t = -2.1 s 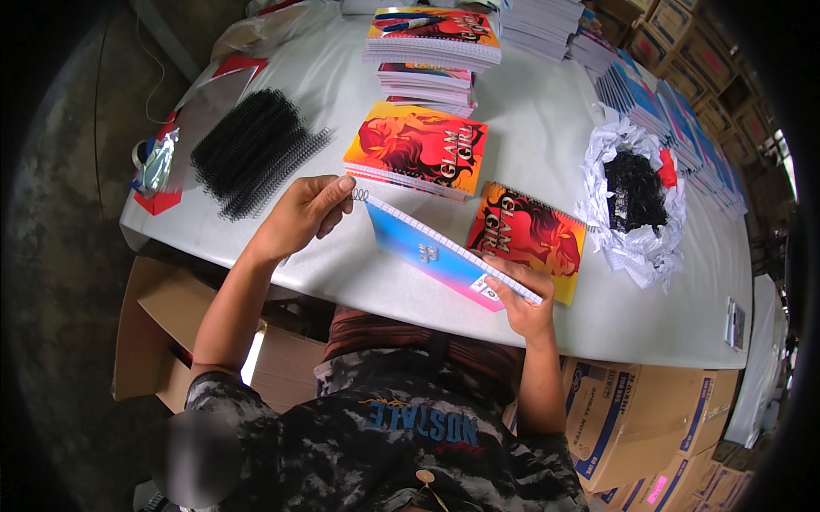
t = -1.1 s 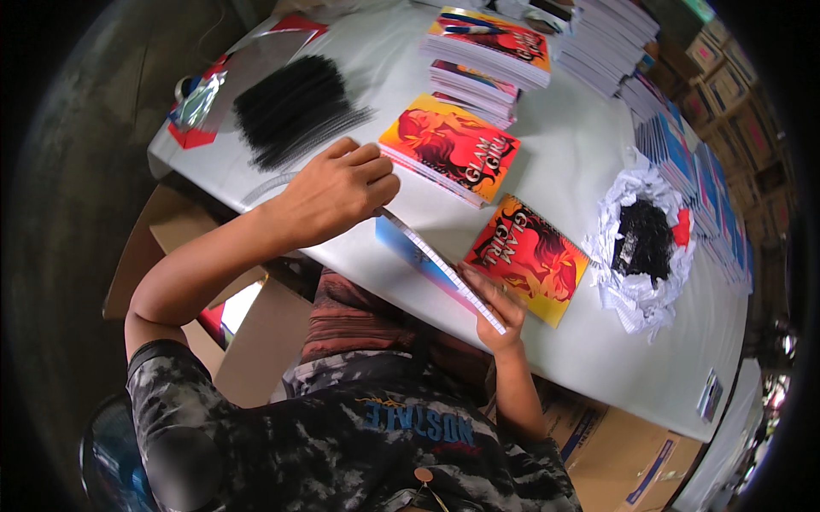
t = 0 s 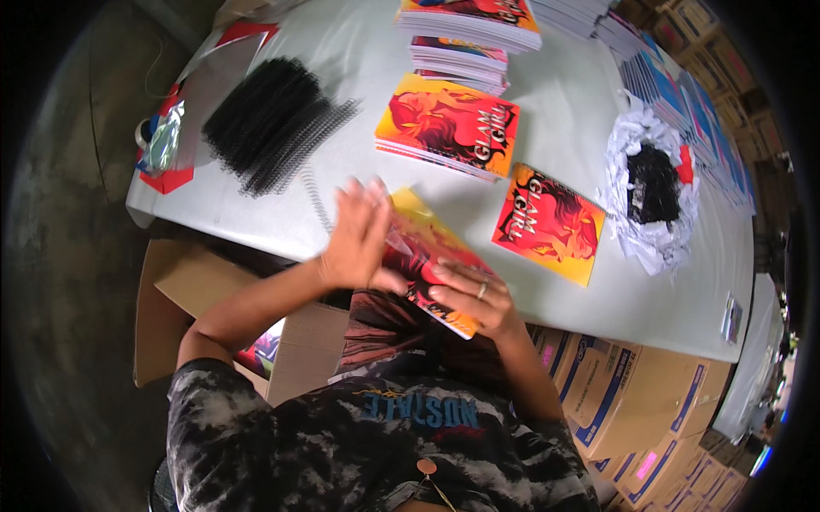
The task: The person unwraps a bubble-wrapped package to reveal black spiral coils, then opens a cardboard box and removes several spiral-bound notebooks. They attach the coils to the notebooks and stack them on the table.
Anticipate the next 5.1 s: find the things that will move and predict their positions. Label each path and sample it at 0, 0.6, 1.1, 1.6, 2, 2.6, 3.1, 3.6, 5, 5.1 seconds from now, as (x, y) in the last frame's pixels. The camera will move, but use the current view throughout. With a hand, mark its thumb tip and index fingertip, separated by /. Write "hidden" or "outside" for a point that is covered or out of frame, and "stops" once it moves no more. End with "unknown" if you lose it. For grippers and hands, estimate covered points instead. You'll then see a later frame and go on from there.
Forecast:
Glam Girl notebook: (433, 260) (449, 275) (466, 260) (490, 276) (472, 242) (463, 303) (594, 205) (548, 230) (569, 222) (570, 218)
black spiral coil: (320, 211) (381, 218) (404, 223) (421, 207) (459, 234) (479, 271) (556, 246) (526, 268) (545, 255) (547, 250)
white-wrapped package of black coils: (651, 187) (651, 187) (651, 187) (651, 187) (651, 187) (651, 187) (651, 187) (650, 190) (673, 196) (673, 196)
left hand: (401, 295)/(370, 196) (435, 301)/(397, 229) (440, 321)/(459, 301) (469, 300)/(471, 244) (481, 349)/(462, 278) (460, 272)/(466, 264) (517, 212)/(499, 194) (496, 265)/(497, 212) (513, 241)/(525, 204) (518, 234)/(529, 199)
right hand: (444, 300)/(441, 281) (473, 292)/(477, 271) (479, 283)/(485, 259) (475, 281)/(487, 248) (464, 297)/(489, 251) (471, 281)/(491, 275) (599, 265)/(615, 257) (613, 235)/(628, 220) (559, 280)/(602, 260) (563, 273)/(600, 256)

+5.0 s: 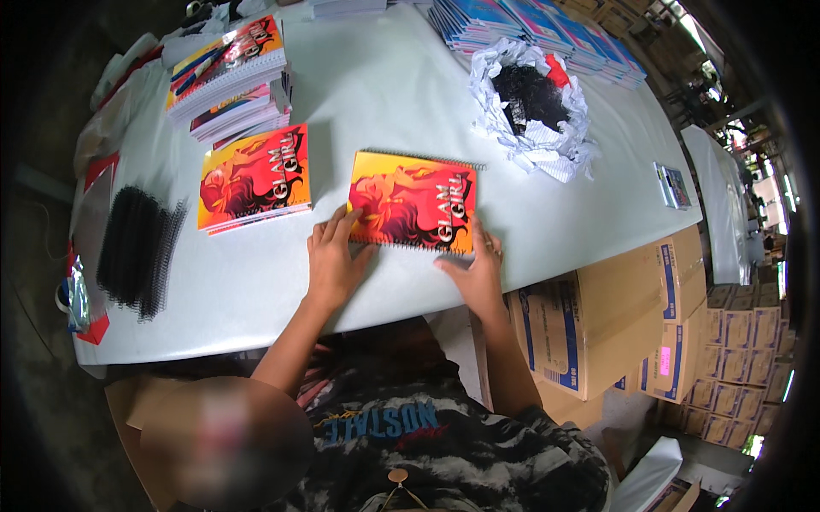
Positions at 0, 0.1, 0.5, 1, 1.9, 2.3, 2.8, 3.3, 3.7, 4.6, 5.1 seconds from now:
Glam Girl notebook: (254, 174) (254, 174) (250, 176) (333, 264) (337, 258) (338, 252) (337, 249) (334, 256) (328, 271) (305, 303) (300, 309)
black spiral coil: (407, 247) (409, 240) (397, 237) hidden hidden hidden hidden hidden (388, 241) stops
black spiral coil: hidden hidden hidden hidden (179, 265) (227, 239) (238, 243) (230, 246) (241, 251) (210, 283) (191, 284)
left hand: (369, 251)/(359, 211) (371, 242)/(361, 204) (265, 218)/(255, 190) (164, 260)/(161, 254) (156, 242)/(154, 246) (205, 267)/(216, 241) (232, 250)/(239, 258) (243, 266)/(240, 233) (257, 269)/(232, 221) (284, 335)/(240, 281) (290, 334)/(244, 273)
right hand: (441, 260)/(476, 217) (444, 251)/(475, 212) (436, 248)/(478, 207) (383, 271)/(377, 254) (382, 265)/(374, 237) (381, 259)/(374, 234) (379, 255)/(370, 237) (376, 261)/(364, 246) (375, 279)/(359, 263) (346, 307)/(331, 296) (334, 316)/(319, 300)

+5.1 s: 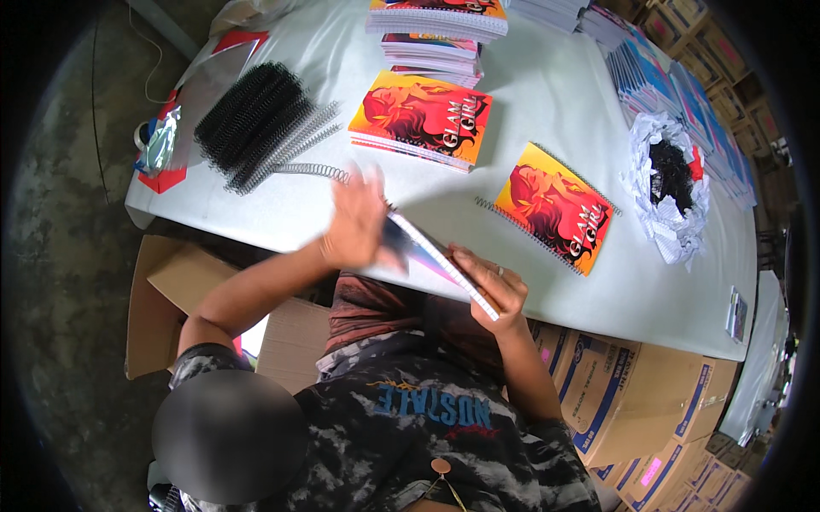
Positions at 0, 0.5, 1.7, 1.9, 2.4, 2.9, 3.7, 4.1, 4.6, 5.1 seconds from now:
Glam Girl notebook: (425, 253) (407, 262) (417, 243) (441, 205) (485, 271) (577, 205) (557, 205) stops
Glam Girl notebook: (420, 116) (420, 116) (420, 116) (420, 116) (420, 116) (420, 116) (412, 144) (451, 226) stops
black spiral coil: (327, 173) (366, 230) (374, 219) (433, 194) (501, 231) (603, 157) (580, 174) stops
black spiral coil: hidden hidden hidden hidden hidden hidden hidden (305, 140) (365, 199) (371, 169)
left hand: (403, 272)/(394, 191) (401, 280)/(372, 215) (439, 325)/(445, 250) (452, 332)/(434, 237) (470, 224)/(481, 214) (543, 163)/(538, 152) (390, 174)/(410, 154) (290, 154)/(292, 143) (365, 217)/(390, 187) (361, 165)/(361, 186)
right hand: (461, 275)/(460, 253) (444, 288)/(435, 263) (412, 279)/(415, 237) (430, 274)/(460, 218) (498, 239)/(508, 237) (654, 256)/(681, 247) (523, 253)/(565, 226) (500, 246)/(500, 233) (499, 249)/(501, 226) (495, 249)/(495, 229)

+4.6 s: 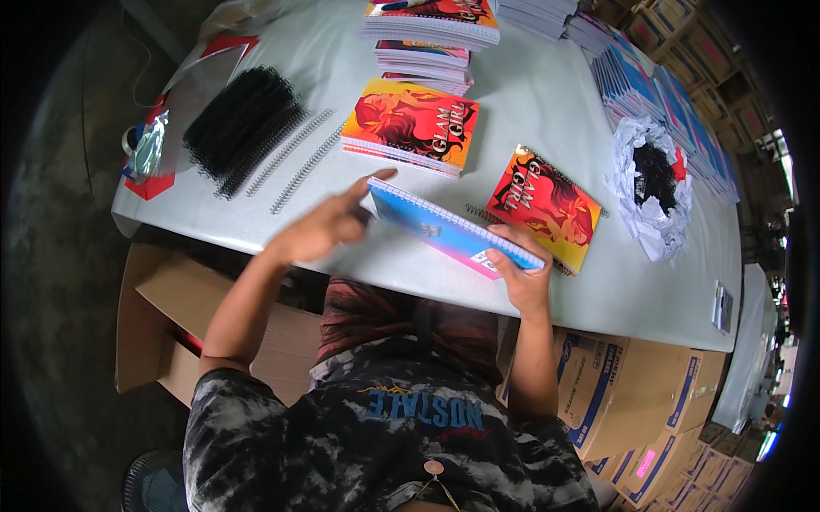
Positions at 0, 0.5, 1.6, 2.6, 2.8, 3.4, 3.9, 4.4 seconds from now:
Glam Girl notebook: (446, 230) (446, 228) (415, 257) (410, 270) (412, 274) (416, 258) (422, 243) (429, 267)
black spiral coil: (359, 205) (365, 175) (326, 191) (348, 229) (327, 211) (368, 216) (379, 190) (418, 255)
left hand: (360, 223)/(383, 193) (356, 171)/(354, 192) (356, 223)/(298, 159) (399, 277)/(335, 204) (403, 317)/(406, 263) (420, 326)/(424, 261) (424, 335)/(441, 265) (436, 315)/(439, 231)
right hand: (492, 251)/(493, 229) (487, 252)/(488, 232) (446, 284)/(448, 258) (429, 289)/(431, 265) (436, 282)/(438, 257) (430, 279)/(433, 252) (434, 268)/(438, 241) (426, 271)/(426, 244)

